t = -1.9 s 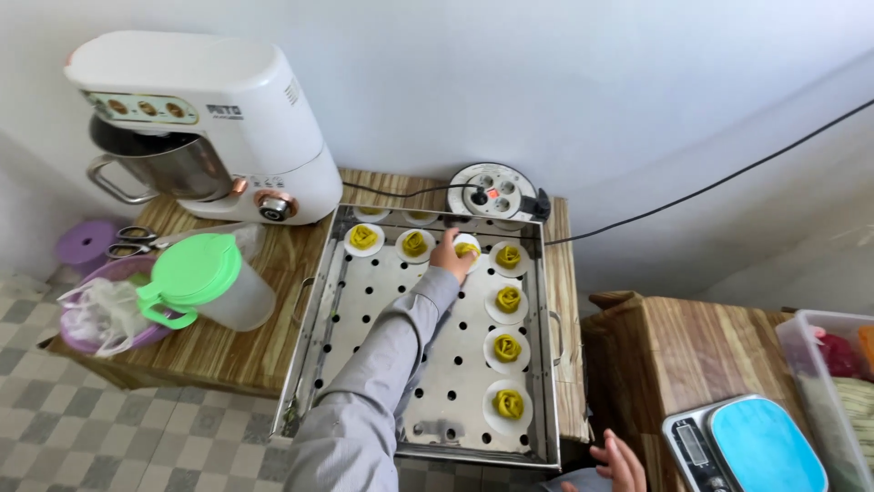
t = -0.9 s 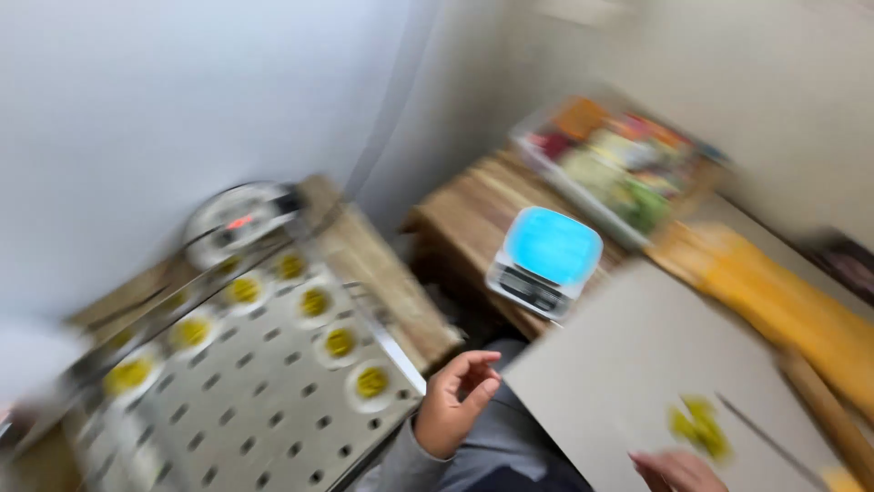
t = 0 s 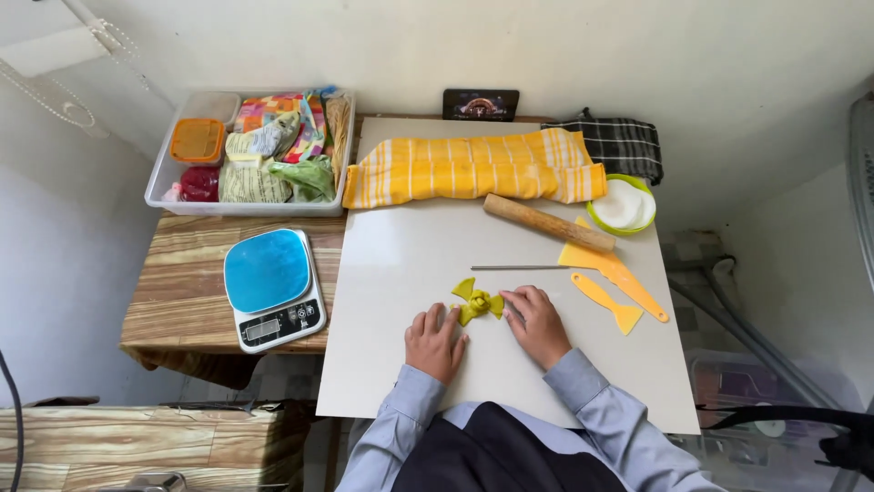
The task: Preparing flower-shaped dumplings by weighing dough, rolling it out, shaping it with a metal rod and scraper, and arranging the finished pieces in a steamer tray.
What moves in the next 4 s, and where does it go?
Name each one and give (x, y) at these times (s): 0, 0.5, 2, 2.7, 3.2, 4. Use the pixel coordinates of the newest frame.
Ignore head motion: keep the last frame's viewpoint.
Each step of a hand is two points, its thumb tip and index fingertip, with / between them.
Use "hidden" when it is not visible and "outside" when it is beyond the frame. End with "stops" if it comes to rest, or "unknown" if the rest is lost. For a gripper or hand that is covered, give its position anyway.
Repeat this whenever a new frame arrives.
thin metal rod: (526, 268) (518, 263) (477, 329) (500, 301) (531, 279) (526, 280)
left hand: (464, 335)/(457, 308) (457, 333)/(442, 306) (457, 362)/(446, 308) (456, 334)/(453, 324) (462, 322)/(448, 321) (469, 346)/(455, 323)
right hand: (507, 309)/(501, 294) (540, 272)/(546, 277) (496, 339)/(501, 345) (525, 315)/(530, 317) (556, 301)/(557, 305) (553, 302)/(554, 305)

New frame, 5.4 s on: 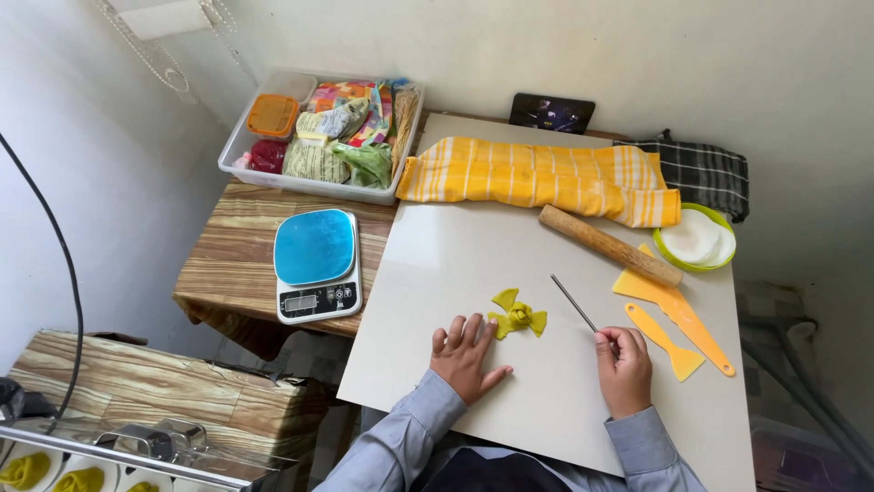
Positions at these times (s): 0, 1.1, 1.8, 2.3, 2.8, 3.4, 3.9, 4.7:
left hand: (511, 370)/(492, 321) (512, 374)/(503, 331) (513, 373)/(505, 336) (512, 373)/(501, 335) (511, 372)/(500, 333) (514, 373)/(500, 319) (516, 373)/(500, 316) (528, 376)/(505, 316)

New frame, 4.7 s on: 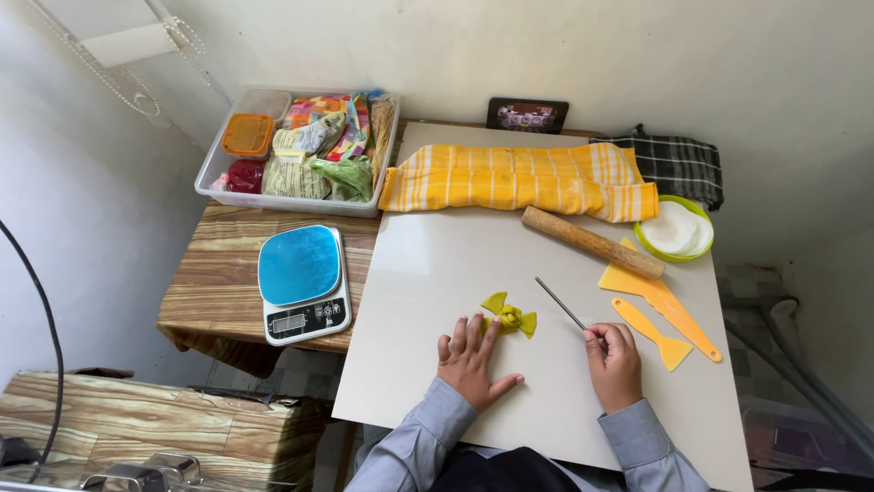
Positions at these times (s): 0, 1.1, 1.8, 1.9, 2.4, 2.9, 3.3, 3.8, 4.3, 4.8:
thin metal rod: (563, 306) (562, 307) (564, 308) (563, 307) (563, 309) (562, 308) (547, 341) (512, 338) stops
left hand: (522, 379)/(495, 320) (526, 380)/(495, 322) (525, 380)/(492, 320) (525, 380)/(492, 319) (526, 382)/(493, 324) (526, 382)/(496, 327) (526, 382)/(499, 331) (515, 362)/(487, 314) (507, 380)/(478, 327) (515, 385)/(481, 323)
right hand: (589, 334)/(589, 333) (588, 335)/(588, 333) (590, 335)/(591, 334) (590, 336)/(590, 333) (590, 335)/(590, 335) (590, 334)/(591, 336) (561, 347)/(561, 348) (525, 348)/(531, 352) (522, 365)/(526, 353) (520, 376)/(529, 350)

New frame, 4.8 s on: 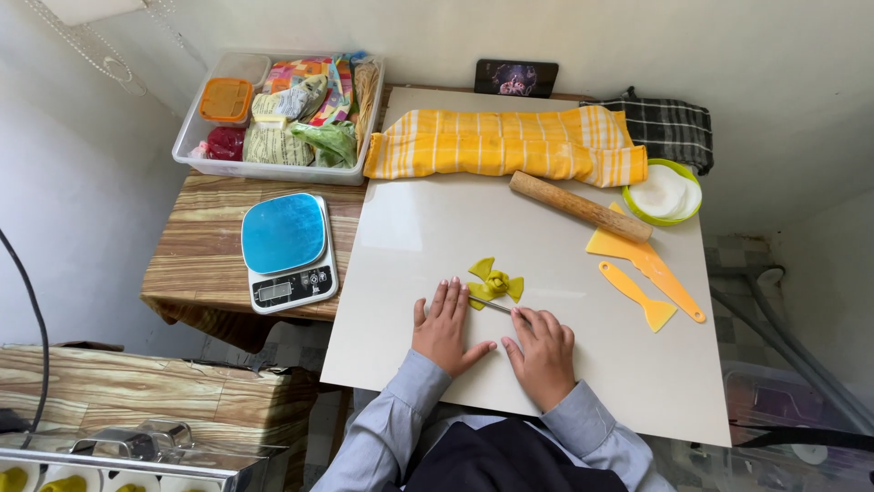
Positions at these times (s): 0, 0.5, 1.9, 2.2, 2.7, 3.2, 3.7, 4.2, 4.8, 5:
left hand: (498, 347)/(465, 288) (499, 343)/(469, 286) (487, 318)/(466, 274) (486, 314)/(466, 270) (484, 304)/(467, 260) (476, 311)/(465, 263) (469, 326)/(462, 275) (467, 342)/(457, 293) (472, 315)/(461, 267) (467, 325)/(459, 278)
right hand: (503, 338)/(512, 314) (505, 351)/(523, 309) (491, 344)/(521, 298) (489, 346)/(519, 300) (487, 333)/(521, 288) (486, 334)/(520, 288) (483, 356)/(513, 305) (487, 370)/(508, 319) (487, 348)/(512, 302) (493, 358)/(506, 317)

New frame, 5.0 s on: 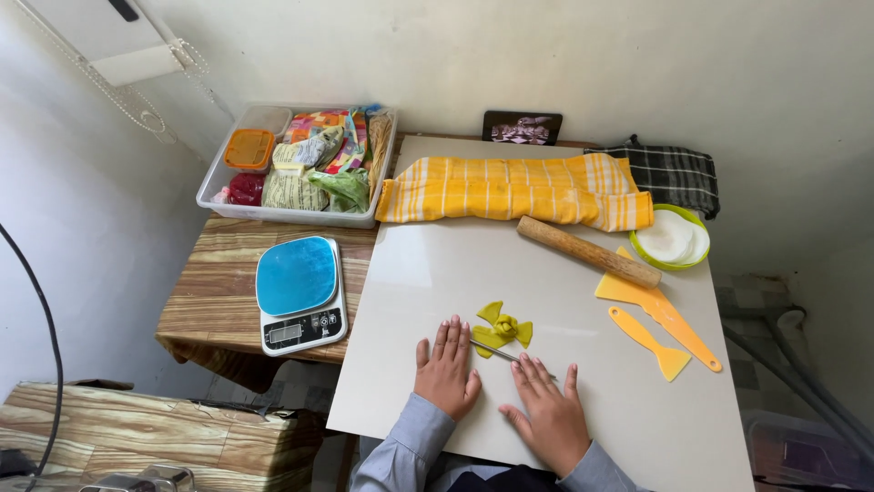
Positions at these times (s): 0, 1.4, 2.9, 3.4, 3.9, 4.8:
thin metal rod: (496, 351) (497, 358) (482, 336) (481, 332) (503, 369) (511, 356)
left hand: (474, 372)/(466, 324) (480, 372)/(470, 328) (491, 351)/(482, 313) (490, 347)/(482, 314) (489, 368)/(482, 325) (497, 356)/(496, 314)
right hand: (500, 408)/(513, 364) (527, 383)/(532, 391) unknown

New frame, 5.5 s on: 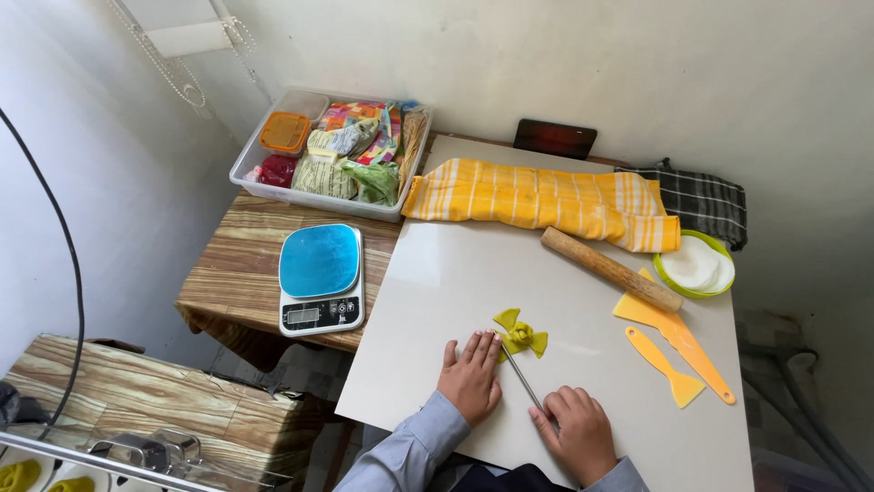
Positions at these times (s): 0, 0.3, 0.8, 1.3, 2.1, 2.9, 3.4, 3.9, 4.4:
left hand: (495, 377)/(498, 336) (503, 381)/(506, 334) (498, 385)/(500, 342) (507, 375)/(511, 332) (495, 384)/(499, 340) (497, 398)/(489, 354) (508, 385)/(504, 338) (509, 376)/(507, 326) (498, 394)/(498, 347)
right hand: (532, 410)/(551, 418) (540, 405)/(551, 411) (540, 405)/(550, 412) (552, 397)/(553, 395) (545, 393)/(544, 385) (543, 399)/(541, 387) (521, 422)/(544, 374) (531, 388)/(567, 349) (516, 419)/(549, 370)

